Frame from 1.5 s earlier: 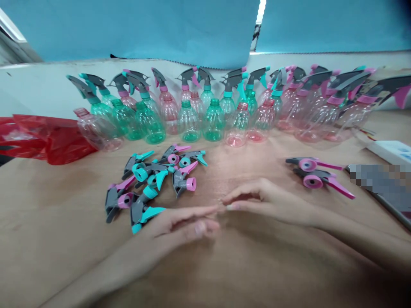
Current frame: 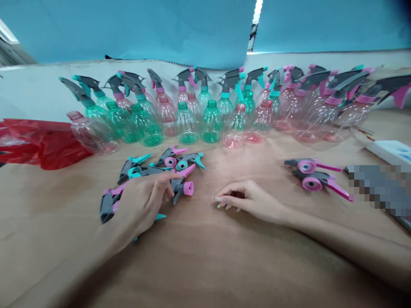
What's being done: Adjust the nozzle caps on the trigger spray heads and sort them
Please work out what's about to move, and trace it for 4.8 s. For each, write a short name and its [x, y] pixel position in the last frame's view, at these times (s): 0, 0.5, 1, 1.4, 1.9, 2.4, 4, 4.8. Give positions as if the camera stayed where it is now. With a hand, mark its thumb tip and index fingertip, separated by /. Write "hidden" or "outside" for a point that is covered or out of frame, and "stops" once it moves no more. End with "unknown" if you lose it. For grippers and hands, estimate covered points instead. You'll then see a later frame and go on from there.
teal and grey trigger spray head: [146, 172] [146, 172] [146, 172] [146, 172] [146, 172] [146, 172] [146, 172] [179, 175]
right hand: [219, 200]/[214, 204] [219, 201]/[214, 205] [219, 201]/[214, 205] [219, 200]/[214, 205] [219, 201]/[214, 205] [220, 202]/[215, 205] [233, 227]/[223, 202] [236, 225]/[229, 212]

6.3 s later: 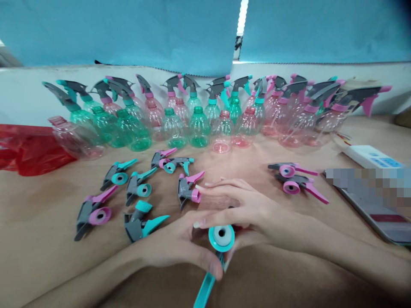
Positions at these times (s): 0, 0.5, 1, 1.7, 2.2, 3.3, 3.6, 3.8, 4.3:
teal and grey trigger spray head: [218, 246] [215, 236] [214, 239] [209, 223] [208, 221] [214, 226] [213, 228] [213, 229] [214, 232]
left hand: [235, 286]/[237, 254] [227, 248]/[229, 225] [234, 258]/[230, 250] [223, 233]/[225, 211] [222, 230]/[222, 209] [227, 245]/[222, 217] [226, 245]/[222, 218] [226, 242]/[225, 220] [229, 250]/[226, 221]
right hand: [222, 255]/[197, 226] [236, 216]/[233, 218] [238, 238]/[238, 250] [230, 231]/[238, 236] [227, 221]/[226, 224] [227, 212]/[230, 211] [230, 221]/[228, 224] [231, 223]/[229, 228] [233, 224]/[235, 226]

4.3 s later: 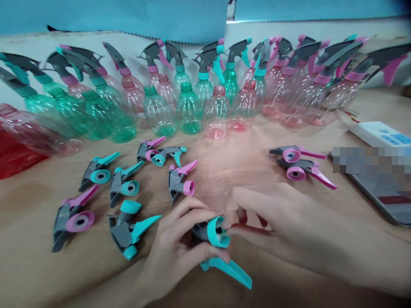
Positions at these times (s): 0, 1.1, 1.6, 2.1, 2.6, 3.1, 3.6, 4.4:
teal and grey trigger spray head: [212, 240] hidden [291, 177] stops
teal and grey trigger spray head: [127, 231] [127, 231] [127, 231] [121, 243] [165, 247] [212, 238] [206, 242] [208, 251]
left hand: [230, 257]/[225, 223] [183, 186]/[183, 179] [159, 177]/[165, 173] [142, 238]/[139, 213] outside/[198, 271] [222, 240]/[206, 185] [222, 244]/[215, 221] [225, 266]/[224, 228]

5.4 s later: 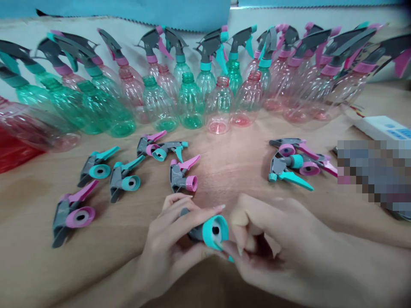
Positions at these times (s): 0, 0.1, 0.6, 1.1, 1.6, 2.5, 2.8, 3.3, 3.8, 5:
teal and grey trigger spray head: [211, 234] [211, 231] [210, 231] [211, 235] [210, 234] [213, 237] [212, 235] [213, 239] [213, 238] [307, 139]
left hand: [222, 247]/[224, 212] [222, 247]/[223, 210] [223, 242]/[224, 210] [221, 239]/[225, 213] [219, 237]/[224, 213] [223, 247]/[225, 218] [220, 243]/[224, 215] [222, 244]/[228, 217] [227, 251]/[226, 215] [217, 202]/[215, 177]
right hand: [242, 250]/[244, 253] [247, 248]/[241, 249] [238, 231]/[234, 237] [246, 237]/[242, 253] [235, 228]/[233, 252] [239, 231]/[235, 252] [238, 233]/[236, 253] [234, 239]/[240, 262] [234, 232]/[236, 252] [302, 150]/[310, 139]

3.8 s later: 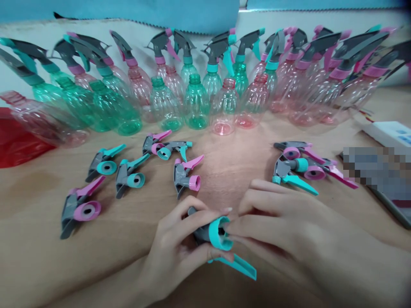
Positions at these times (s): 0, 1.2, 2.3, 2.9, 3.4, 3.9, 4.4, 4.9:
teal and grey trigger spray head: [216, 236] [307, 142] [302, 161] stops
pink and grey trigger spray head: [186, 178] [186, 178] [186, 191] [181, 195] [188, 197] [191, 199] [192, 205] [189, 205]
left hand: [229, 250]/[229, 215] [220, 202]/[219, 176] [193, 196]/[194, 179] [195, 206]/[192, 183] [196, 208]/[199, 188] [199, 211]/[200, 197] [202, 213]/[204, 205] [202, 215]/[202, 194]
right hand: [237, 231]/[238, 252] [308, 153]/[316, 142] [209, 197]/[201, 204] [202, 199]/[188, 210] [206, 203]/[194, 200] [203, 206]/[197, 204] [209, 203]/[198, 216] [209, 196]/[208, 205]

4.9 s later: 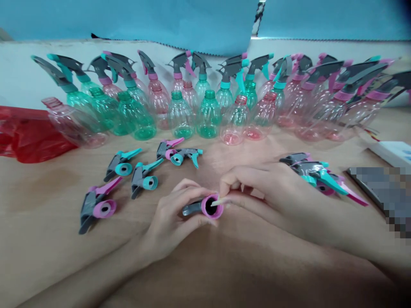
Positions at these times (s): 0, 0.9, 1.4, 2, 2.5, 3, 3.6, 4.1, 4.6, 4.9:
pink and grey trigger spray head: [207, 207] [205, 210] [206, 213] [207, 216] [204, 215] [212, 215] [246, 218] [302, 172] stops
left hand: [218, 218]/[217, 198] [218, 225]/[215, 200] [216, 229]/[220, 204] [221, 234]/[223, 203] [218, 230]/[218, 197] [219, 224]/[209, 186] [224, 230]/[222, 196] [258, 206]/[257, 209] [257, 192]/[258, 193] [200, 177]/[203, 173]
right hand: [226, 200]/[225, 209] [227, 211]/[220, 217] [226, 217]/[219, 220] [226, 214]/[222, 223] [220, 215]/[216, 225] [220, 238]/[200, 209] [258, 229]/[246, 219] [322, 168]/[315, 155] [292, 189]/[282, 175] [256, 214]/[251, 200]

